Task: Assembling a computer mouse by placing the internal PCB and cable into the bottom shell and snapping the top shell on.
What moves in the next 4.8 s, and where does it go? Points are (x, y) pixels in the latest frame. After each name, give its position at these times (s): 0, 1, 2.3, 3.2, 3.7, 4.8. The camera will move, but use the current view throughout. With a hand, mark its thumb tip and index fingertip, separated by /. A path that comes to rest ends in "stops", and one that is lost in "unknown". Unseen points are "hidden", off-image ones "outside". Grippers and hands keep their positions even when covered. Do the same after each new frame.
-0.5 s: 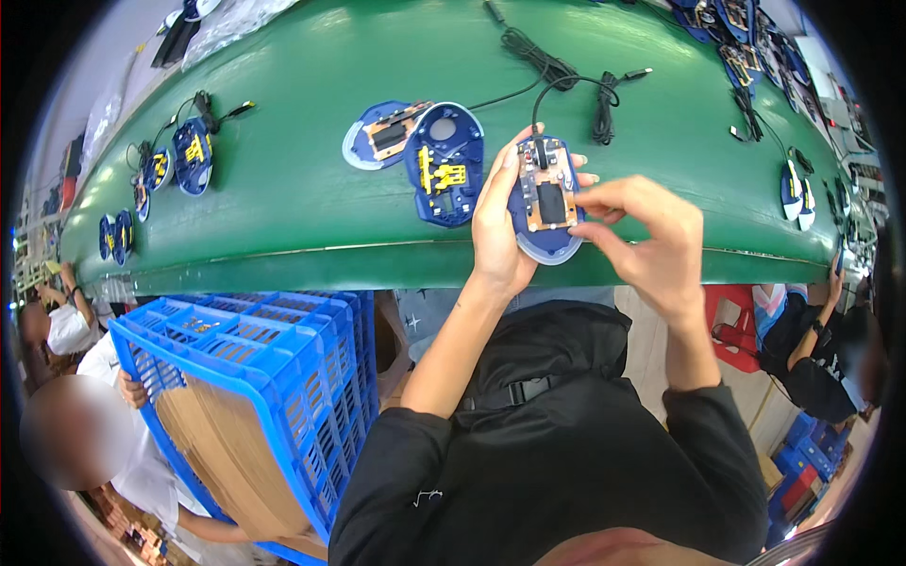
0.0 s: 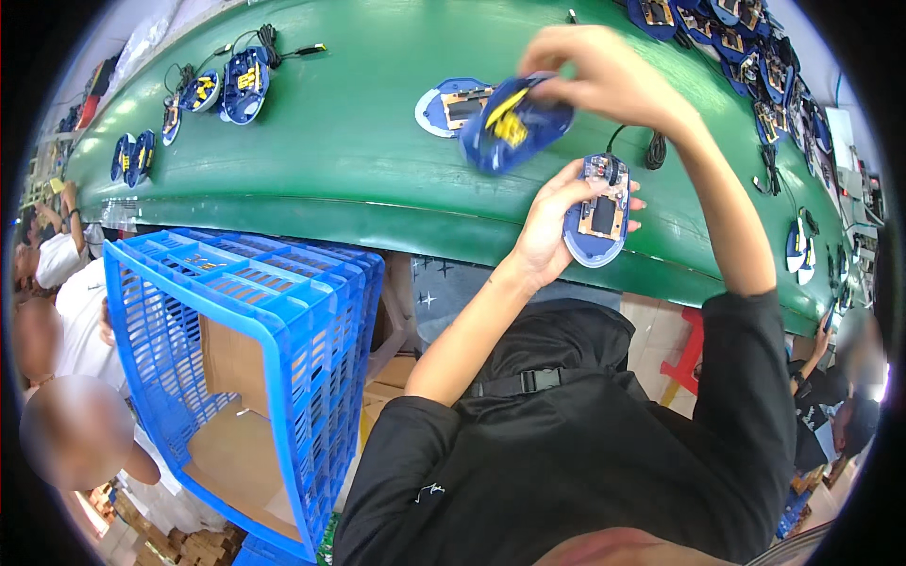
blue mouse bottom shell with PCB and cable: (599, 211) (581, 176) (584, 201) (586, 204) (613, 194) (595, 198)
white and blue mouse top shell: (515, 125) (610, 190) (584, 195) (586, 197) (610, 189) (594, 191)
left hand: (594, 174)/(618, 163) (548, 151)/(590, 135) (585, 166)/(588, 161) (578, 158)/(586, 153) (541, 245)/(561, 81) (584, 200)/(570, 161)
right hand: (547, 92)/(529, 67) (584, 207)/(611, 157) (577, 232)/(594, 197) (583, 228)/(597, 196) (622, 216)/(628, 181) (608, 221)/(608, 192)

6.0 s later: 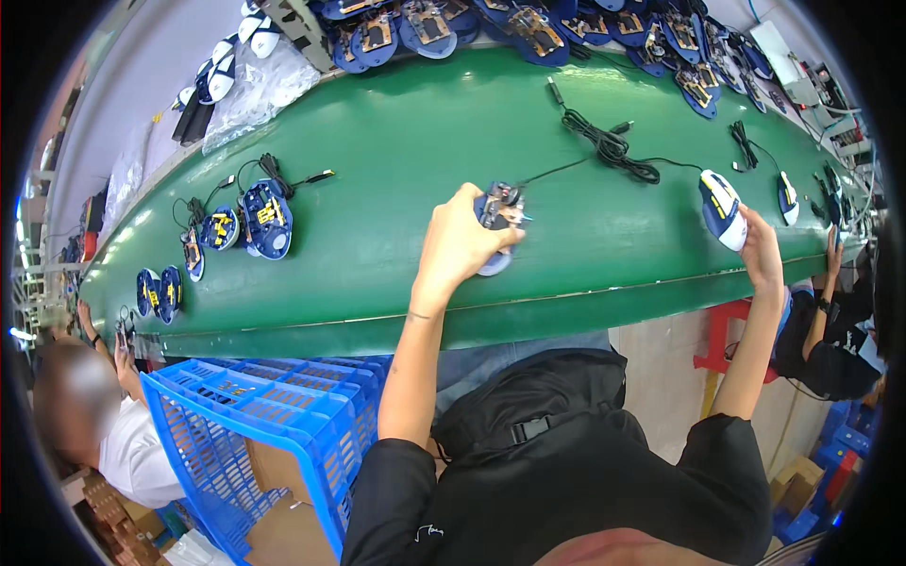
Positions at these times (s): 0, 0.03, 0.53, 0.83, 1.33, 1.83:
blue mouse bottom shell with PCB and cable: (721, 212) (719, 216) (727, 280) (752, 143) (704, 201) (704, 201)
white and blue mouse top shell: (723, 208) (722, 212) (728, 273) (756, 139) (707, 198) (707, 198)
blue mouse bottom shell with PCB and cable: (498, 224) (508, 226) (558, 11) (437, 196) (461, 289) (407, 294)
left hand: (521, 234)/(495, 209) (529, 236)/(504, 214) outside (414, 182)/(426, 157) (458, 279)/(466, 236) (427, 259)/(429, 236)
right hand: (752, 203)/(736, 196) (747, 209)/(731, 203) (766, 279)/(717, 241) (788, 157)/(763, 142) (646, 204)/(652, 177) (481, 274)/(475, 262)

